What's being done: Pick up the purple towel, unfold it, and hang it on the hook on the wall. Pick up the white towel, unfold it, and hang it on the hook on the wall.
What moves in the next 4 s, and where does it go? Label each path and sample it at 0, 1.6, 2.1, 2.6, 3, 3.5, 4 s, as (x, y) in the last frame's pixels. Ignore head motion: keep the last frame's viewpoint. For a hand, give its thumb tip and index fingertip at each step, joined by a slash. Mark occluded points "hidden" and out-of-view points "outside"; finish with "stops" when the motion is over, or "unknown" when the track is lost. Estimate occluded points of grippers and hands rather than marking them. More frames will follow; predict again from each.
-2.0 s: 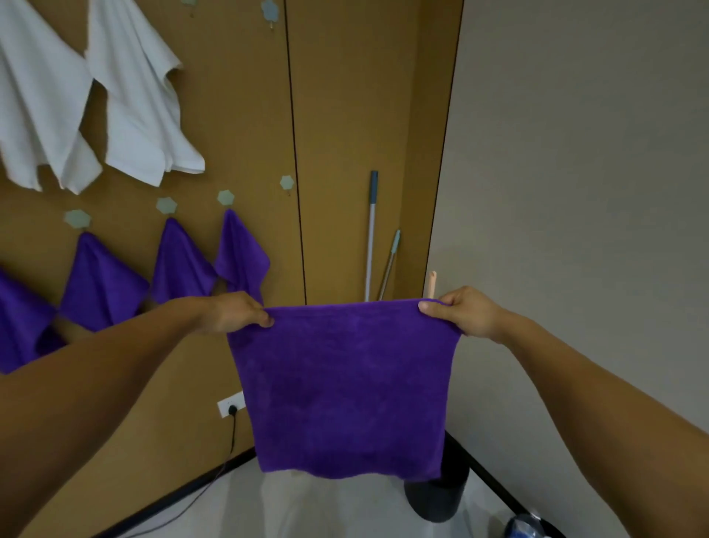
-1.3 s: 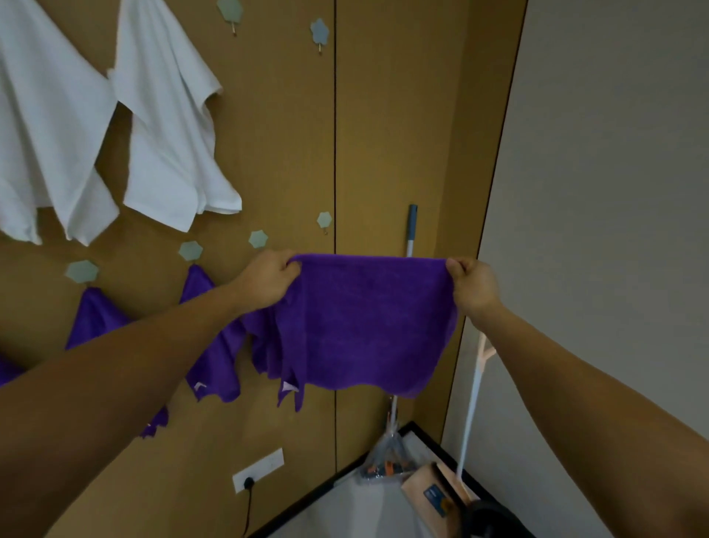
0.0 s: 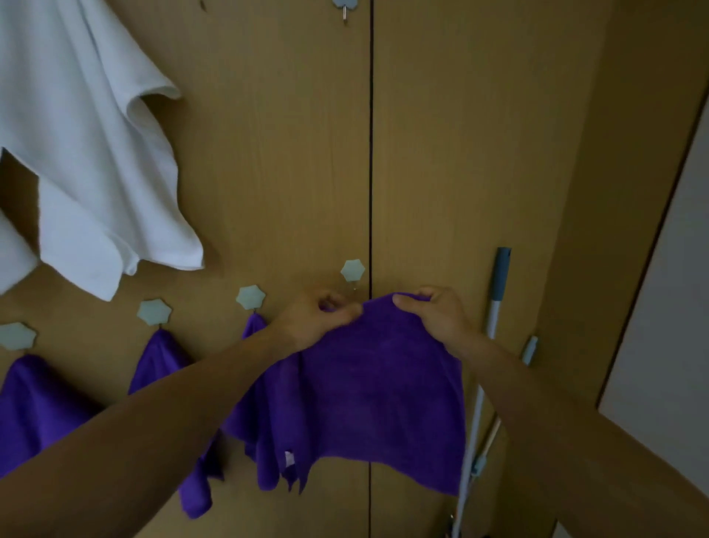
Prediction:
purple towel: (377, 390) (360, 365) (362, 376) stops
left hand: (357, 305)/(351, 315) (347, 342)/(341, 327) (346, 393)/(339, 394) outside/(345, 522) outside unknown
right hand: (391, 298)/(397, 307) (370, 342)/(364, 334) (398, 413)/(417, 407) outside outside unknown

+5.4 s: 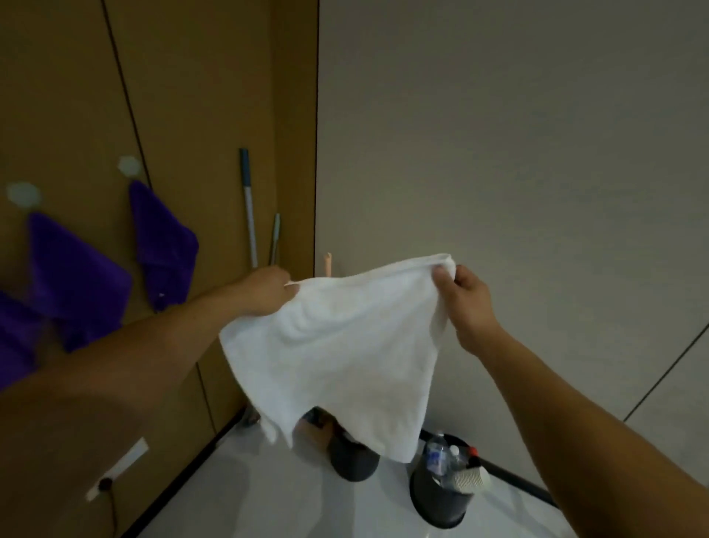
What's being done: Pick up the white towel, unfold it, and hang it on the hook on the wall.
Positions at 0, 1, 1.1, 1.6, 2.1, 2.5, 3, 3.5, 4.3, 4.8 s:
white towel: (349, 349) (343, 351) (333, 342) (318, 325) (326, 322) (309, 388) (345, 319) (356, 330) (338, 331) (244, 334)
left hand: (298, 280)/(281, 298) (291, 171)/(292, 177) (251, 183)/(249, 190) (197, 232)/(198, 243) (198, 303)/(203, 302) (197, 296)/(198, 303) (213, 278)/(216, 265) (189, 252)/(198, 253) (231, 288)/(217, 292) (106, 188)/(110, 173)
right hand: (435, 271)/(430, 281) (417, 327)/(422, 330) (429, 309)/(434, 319) (432, 272)/(433, 280) (413, 297)/(424, 303) (425, 281)/(426, 286) (437, 248)/(432, 242) (427, 262)/(426, 270) (392, 252)/(402, 253) (294, 184)/(290, 174)

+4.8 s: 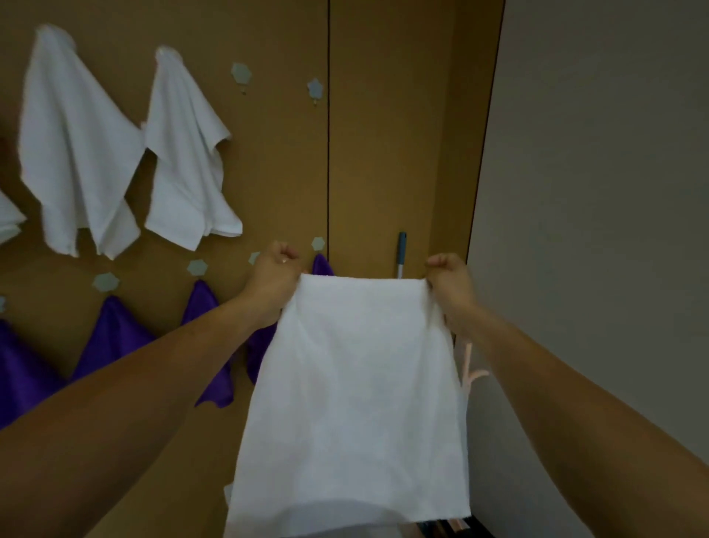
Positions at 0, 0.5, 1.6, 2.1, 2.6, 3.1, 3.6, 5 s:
white towel: (357, 399) (268, 259) (262, 161) (253, 169) (258, 169) (263, 174) (266, 176) hidden
left hand: (295, 266)/(299, 257) (295, 227)/(285, 234) (228, 70)/(226, 81) (239, 102)/(228, 109) (247, 95)/(241, 111) (245, 111)/(244, 113) (245, 137)/(238, 139) outside/(414, 532)
right hand: (429, 272)/(426, 263) (317, 222)/(327, 226) (259, 76)/(264, 84) (251, 102)/(258, 105) (253, 103)/(257, 118) (254, 117)/(256, 123) (255, 154)/(265, 149) outside

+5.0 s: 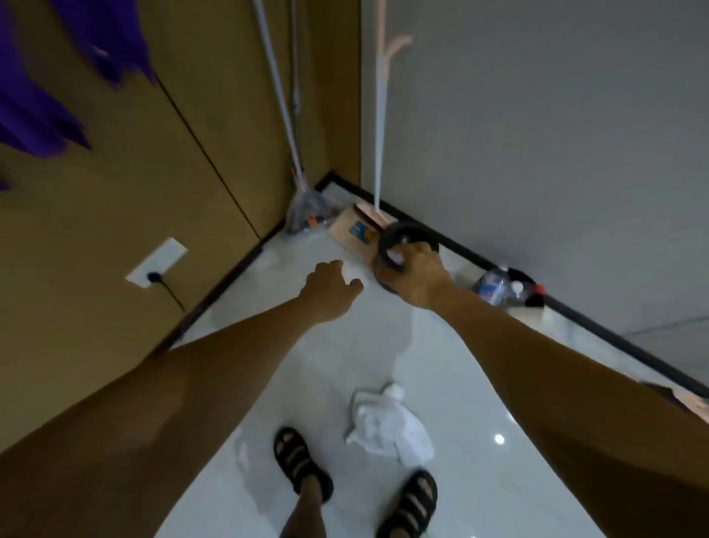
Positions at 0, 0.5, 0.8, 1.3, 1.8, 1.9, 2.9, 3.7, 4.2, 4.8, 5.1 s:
white towel: (390, 426) (390, 426) (377, 421) (373, 401) (315, 254) (265, 224) outside outside outside outside hidden
left hand: (359, 280)/(337, 265) (380, 403)/(369, 392) (370, 420)/(359, 408) (371, 416)/(366, 398) (265, 288)/(264, 270) (243, 230)/(243, 219) unknown
right hand: (376, 268)/(392, 256) (396, 411)/(404, 392) (381, 425)/(394, 399) (373, 411)/(375, 393) (390, 191)/(396, 180) (380, 107)/(390, 98) unknown

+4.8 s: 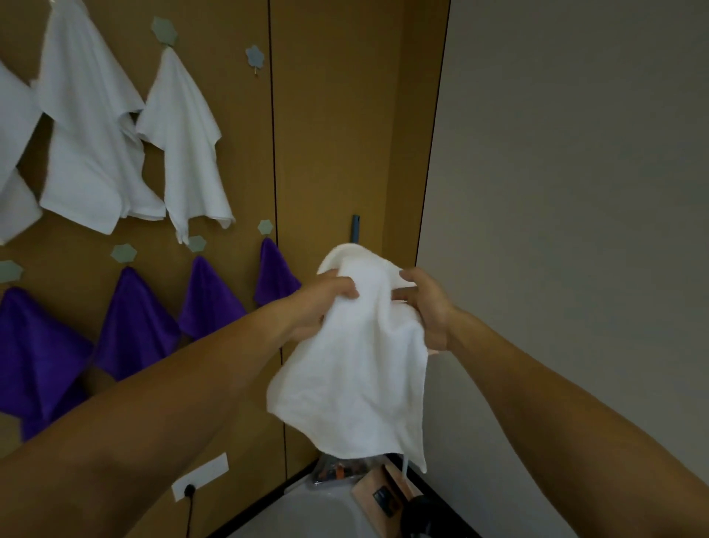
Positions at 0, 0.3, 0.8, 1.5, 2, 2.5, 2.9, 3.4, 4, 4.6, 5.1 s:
white towel: (357, 361) (372, 352) (352, 357) (337, 362) (342, 349) (334, 375) (341, 362) (334, 413) (337, 353) (349, 364) (369, 338)
left hand: (361, 295)/(362, 280) (344, 284)/(350, 286) (351, 289)/(358, 293) (264, 313)/(275, 306) (258, 270)/(255, 259) (245, 287)/(239, 262) (243, 308)/(245, 308) (248, 314)/(245, 321) (236, 279)/(242, 279) (247, 273)/(251, 265) (278, 280)/(268, 273)
right hand: (394, 274)/(375, 301) (377, 271)/(370, 275) (357, 287)/(350, 294) (424, 290)/(425, 286) (408, 317)/(397, 323) (422, 305)/(423, 270) (423, 282)/(418, 277) (435, 296)/(432, 294) (446, 284)/(442, 283) (433, 292)/(441, 277) (460, 281)/(463, 264)

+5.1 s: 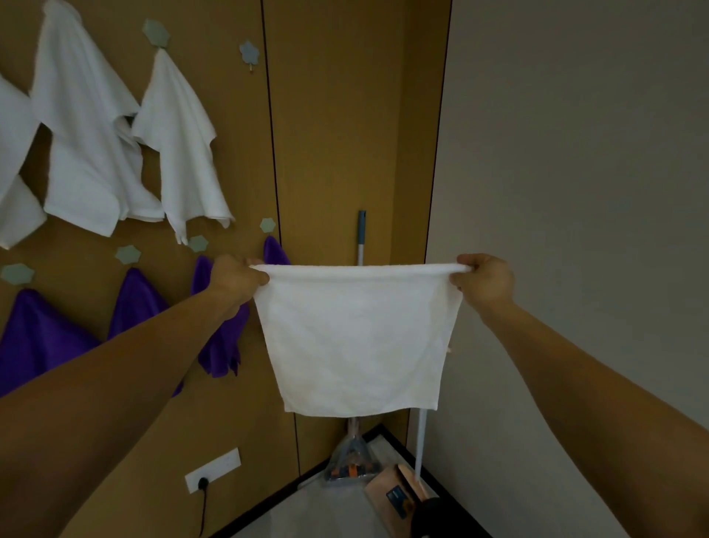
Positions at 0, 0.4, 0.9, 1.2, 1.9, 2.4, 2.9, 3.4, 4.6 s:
white towel: (359, 338) (379, 340) (358, 327) (325, 279) (286, 197) (264, 142) (266, 153) stops
left hand: (263, 279)/(256, 272) (279, 253)/(276, 259) (297, 209)/(301, 218) (312, 222)/(304, 227) (262, 118)/(255, 128) (234, 43)/(229, 57) (242, 88)/(243, 94) (248, 77)/(247, 76) (252, 147)/(241, 148)
right hand: (457, 277)/(460, 259) (466, 255)/(474, 257) (385, 243)/(385, 224) (351, 209)/(365, 211) (286, 126)/(292, 130) (262, 53)/(266, 55) (267, 88)/(275, 90) (262, 88)/(260, 75) (272, 154)/(274, 148)

